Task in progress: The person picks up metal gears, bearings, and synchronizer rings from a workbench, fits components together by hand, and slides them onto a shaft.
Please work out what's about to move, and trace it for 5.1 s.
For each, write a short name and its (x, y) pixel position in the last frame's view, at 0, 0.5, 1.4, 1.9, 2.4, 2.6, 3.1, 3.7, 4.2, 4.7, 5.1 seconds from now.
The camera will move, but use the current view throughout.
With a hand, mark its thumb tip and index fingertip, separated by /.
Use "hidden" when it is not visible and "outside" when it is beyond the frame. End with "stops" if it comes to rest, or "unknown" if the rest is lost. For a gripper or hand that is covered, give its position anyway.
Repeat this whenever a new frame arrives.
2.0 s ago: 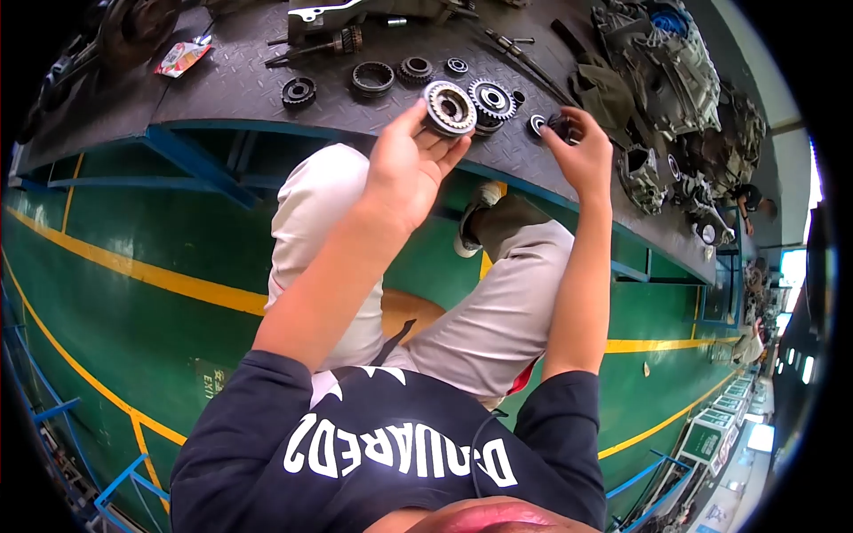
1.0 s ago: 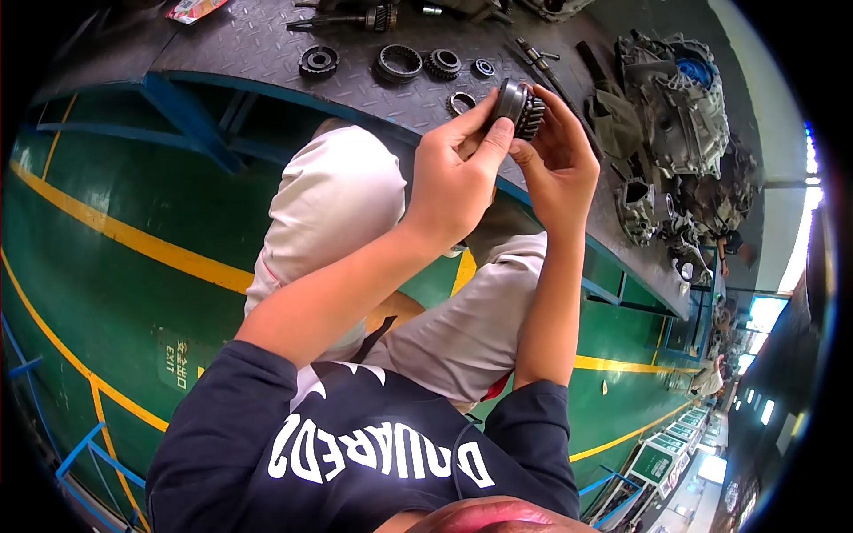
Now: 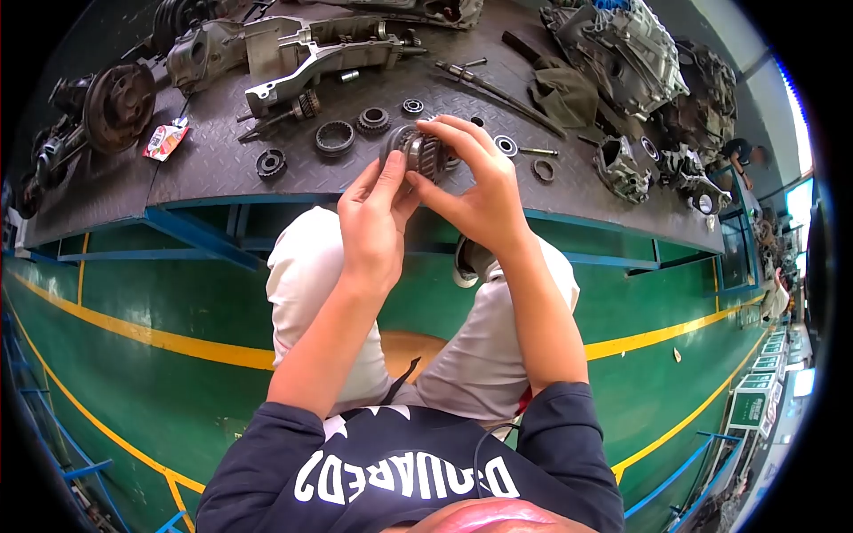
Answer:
steel synchronizer hub with sleeve: (400, 151) (392, 153) (368, 153) (372, 159) (372, 167) (364, 172) (366, 181) (363, 181) (360, 183) (362, 172) (441, 127)
helical gear with brass ring: (426, 153) (417, 162) (422, 139) (392, 153) (403, 138) (386, 156) (374, 165) (367, 167) (370, 167) (406, 150) (420, 139)
left hand: (390, 156)/(410, 152) (373, 155)/(397, 151) (350, 124)/(376, 138) (356, 138)/(397, 128) (347, 141)/(385, 133) (347, 140)/(392, 132) (347, 150)/(388, 139) (348, 150)/(374, 140) (349, 152)/(375, 138) (338, 146)/(381, 129) (430, 88)/(416, 70)
right hand: (421, 179)/(426, 126) (411, 181)/(419, 132) (409, 154)/(419, 102) (389, 185)/(386, 115) (393, 159)/(401, 106) (379, 189)/(377, 122) (373, 194)/(372, 128) (369, 194)/(366, 129) (370, 196)/(366, 132) (407, 155)/(416, 116) (462, 128)/(439, 95)

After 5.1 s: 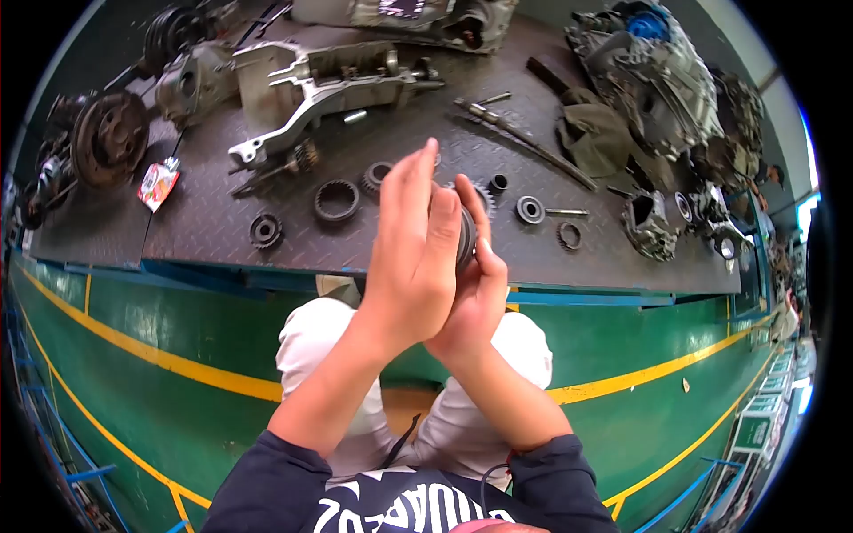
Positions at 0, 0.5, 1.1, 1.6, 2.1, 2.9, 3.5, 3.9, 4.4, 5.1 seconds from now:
steel synchronizer hub with sleeve: (462, 240) (457, 231) (442, 234) (484, 266) (470, 260) (405, 216) (372, 255) (414, 279) (423, 295) (502, 265)
helical gear with brass ring: (434, 239) (455, 220) (469, 255) (479, 284) (467, 278) (455, 272) (471, 275) (451, 304) (443, 311) hidden
left hand: (451, 201)/(432, 152) (459, 253)/(453, 211) (445, 244)/(435, 212) (467, 268)/(472, 245) (485, 277)/(491, 228) (358, 195)/(431, 199) (370, 212)/(376, 237) (428, 239)/(468, 237) (451, 239)/(478, 234) (441, 234)/(448, 212)
right hand: (488, 239)/(461, 180) (492, 230)/(468, 204) (457, 254)/(442, 226) (507, 268)/(485, 239) (497, 263)/(472, 238) (481, 262)/(459, 235) (459, 285)/(476, 236) (428, 323)/(472, 256) (421, 333)/(464, 252) (543, 269)/(519, 232)

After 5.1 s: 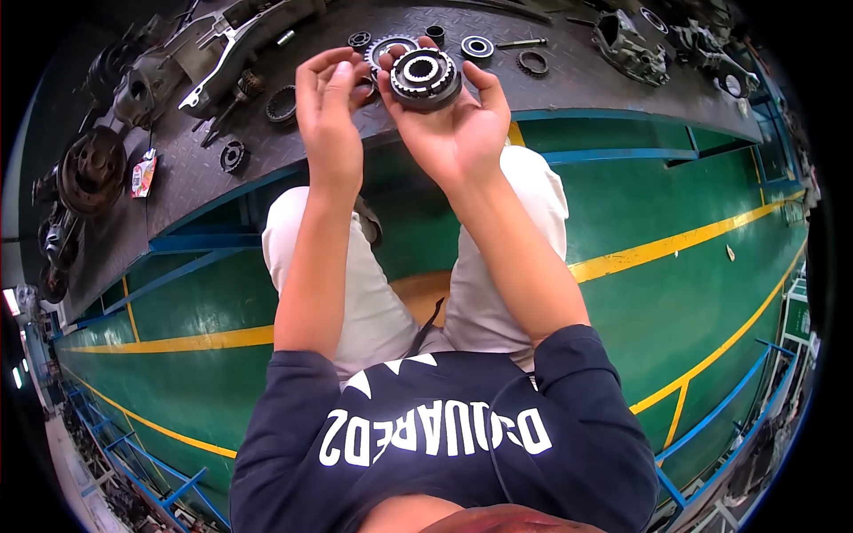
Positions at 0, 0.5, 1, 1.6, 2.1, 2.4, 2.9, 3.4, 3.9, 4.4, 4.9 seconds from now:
steel synchronizer hub with sleeve: (425, 77) (442, 77) (498, 66) (481, 77) (450, 89) (439, 91) (429, 95) (435, 92) (459, 80) (427, 100) (479, 94)
helical gear with brass ring: hidden hidden (501, 83) (482, 98) (452, 108) hidden hidden hidden (463, 102) hidden hidden
brass synchronizer ring: (363, 89) (363, 89) (363, 89) (335, 76) (445, 84) (433, 85) (424, 90) (434, 83) (459, 73) (431, 95) (480, 87)
left hand: (340, 65)/(348, 51) (440, 105)/(442, 65) (328, 71)/(324, 53) (352, 86)/(327, 63) (424, 105)/(451, 81) (430, 99)/(432, 59) (423, 117)/(416, 65) (384, 111)/(398, 47) (251, 157)/(223, 154) (242, 154)/(213, 140) (390, 64)/(372, 34)
right hand: (471, 66)/(430, 42) (475, 69)/(447, 47) (532, 64)/(510, 45) (518, 70)/(484, 48) (473, 73)/(442, 54) (470, 74)/(428, 50) (460, 80)/(425, 50) (472, 74)/(428, 52) (496, 69)/(460, 45) (455, 83)/(432, 69) (513, 82)/(490, 65)

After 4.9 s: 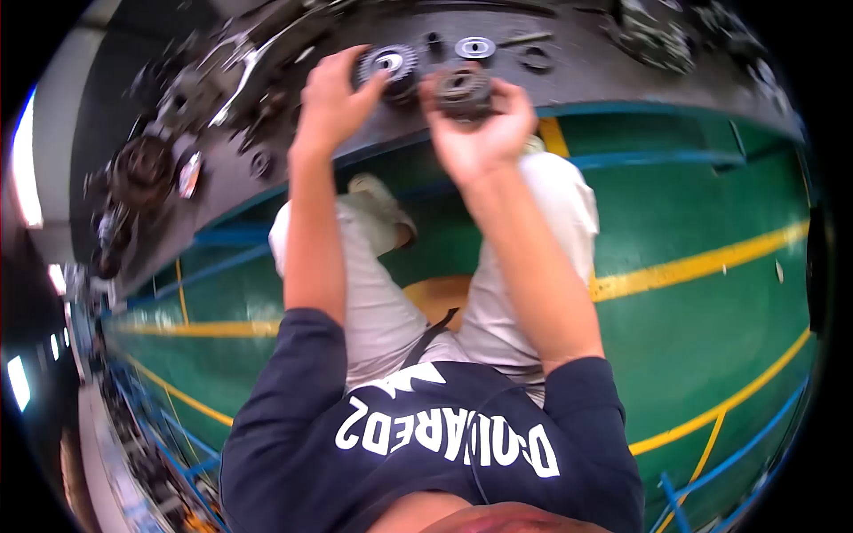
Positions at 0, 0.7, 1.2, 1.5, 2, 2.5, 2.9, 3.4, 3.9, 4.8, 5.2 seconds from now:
steel synchronizer hub with sleeve: (464, 96) (461, 99) (426, 106) (424, 110) (419, 115) (417, 121) (415, 117) (404, 114) stops
helical gear with brass ring: hidden (470, 118) (435, 124) (436, 126) (437, 130) (434, 129) (432, 127) (422, 128) hidden hidden hidden
brass synchronizer ring: (461, 89) (462, 90) (428, 96) (427, 101) (419, 108) (413, 108) (409, 108) (403, 108) (413, 107) (416, 107) (422, 108)
small steel helical gear: (334, 85) (334, 85) (334, 85) (339, 77) (365, 112) (388, 114) (386, 109) (362, 91) (308, 86) (319, 93) (336, 102)
left hand: (382, 76)/(365, 49) (321, 124)/(294, 98) (350, 92)/(319, 74) (356, 81)/(323, 74) (389, 133)/(364, 78) (405, 136)/(395, 91) (392, 133)/(380, 68) (359, 103)/(339, 58) (282, 85)/(319, 71) (302, 82)/(322, 78) (329, 86)/(337, 89)
right hand: (496, 80)/(474, 65) (491, 85)/(462, 73) (452, 89)/(417, 76) (448, 91)/(415, 79) (443, 94)/(412, 82) (432, 102)/(403, 91) (439, 99)/(405, 79) (434, 96)/(395, 79) stops

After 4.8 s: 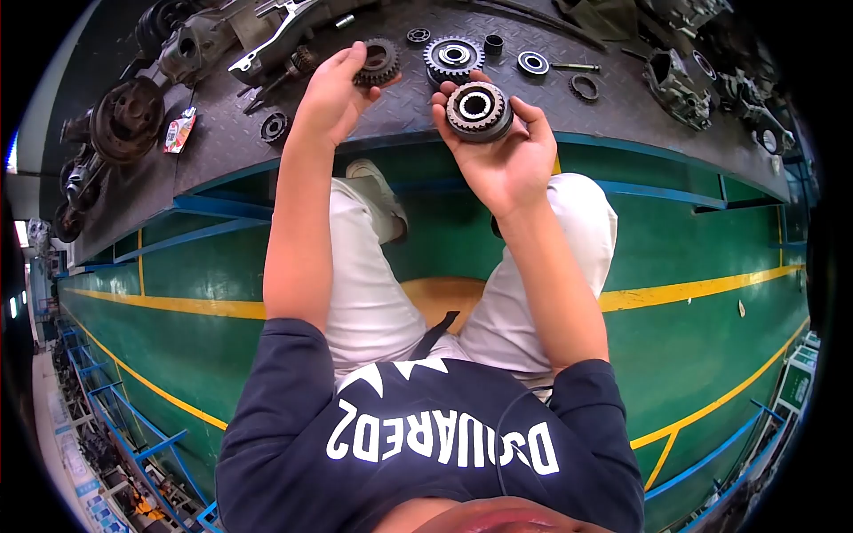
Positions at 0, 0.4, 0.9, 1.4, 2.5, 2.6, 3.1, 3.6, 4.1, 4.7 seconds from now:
steel synchronizer hub with sleeve: (478, 112) (482, 113) (482, 114) (479, 114) (464, 123) (458, 126) (462, 124) (463, 118) (460, 116) (453, 129)
brass synchronizer ring: (476, 105) (481, 107) (482, 108) (486, 108) (457, 117) (451, 120) (373, 56) stops
small steel helical gear: (376, 63) (387, 77) (385, 89) (405, 76) stops
steel shaft with geared end: (284, 77) (284, 77) (284, 77) (284, 77) (284, 77) (284, 77) (291, 76) (298, 75) (324, 58) (384, 126)
left hand: (362, 45)/(381, 49) (387, 58)/(388, 64) (390, 73)/(377, 69) (401, 89)/(390, 63) (463, 145)/(459, 95) (460, 145)/(452, 98) (355, 47)/(342, 27) (327, 64)/(303, 56) (338, 68)/(326, 34) (416, 146)/(428, 103)
right hand: (516, 98)/(477, 75) (518, 100)/(479, 75) (517, 100)/(480, 78) (511, 102)/(474, 81) (490, 106)/(455, 93) (484, 109)/(448, 97) (489, 107)/(454, 94) (495, 103)/(467, 86) (490, 100)/(460, 84) (463, 115)/(447, 93)

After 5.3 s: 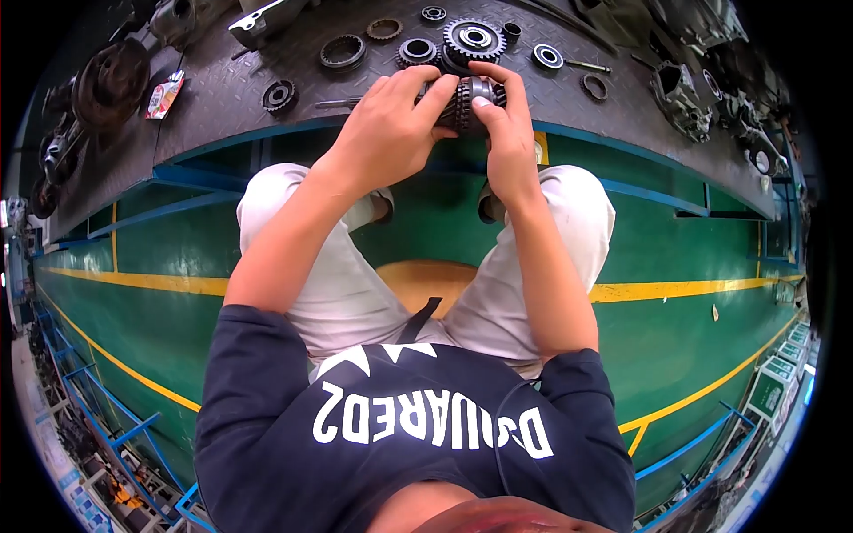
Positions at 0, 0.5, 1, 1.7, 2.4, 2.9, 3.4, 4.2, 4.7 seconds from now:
steel synchronizer hub with sleeve: (468, 104) (480, 95) (493, 61) (473, 78) (403, 151) (371, 149) (389, 149) (405, 152) (408, 147)
helical gear with brass ring: (493, 97) (499, 94) (517, 54) (491, 57) (389, 136) (368, 124) (404, 128) (422, 136) (428, 131)
steel shaft with geared end: (400, 104) (409, 101) (448, 77) (453, 107) hidden hidden hidden hidden hidden
cylindrical needle roller bearing: (512, 32) (512, 32) (512, 32) (512, 32) (512, 32) (515, 31) (407, 96) (417, 122) (428, 117)
left hand: (445, 127)/(455, 81) (449, 122)/(455, 72) (481, 93)/(466, 45) (470, 117)/(468, 52) (402, 183)/(418, 145) (365, 177)/(374, 148) (393, 168)/(395, 128) (411, 175)/(402, 132) (412, 168)/(399, 129)
right hand: (482, 104)/(474, 68) (482, 109)/(482, 58) (535, 64)/(531, 11) (475, 117)/(546, 21) (511, 85)/(525, 36) (517, 40)/(505, 18) (425, 119)/(387, 70) (437, 140)/(428, 120) (436, 131)/(419, 98)

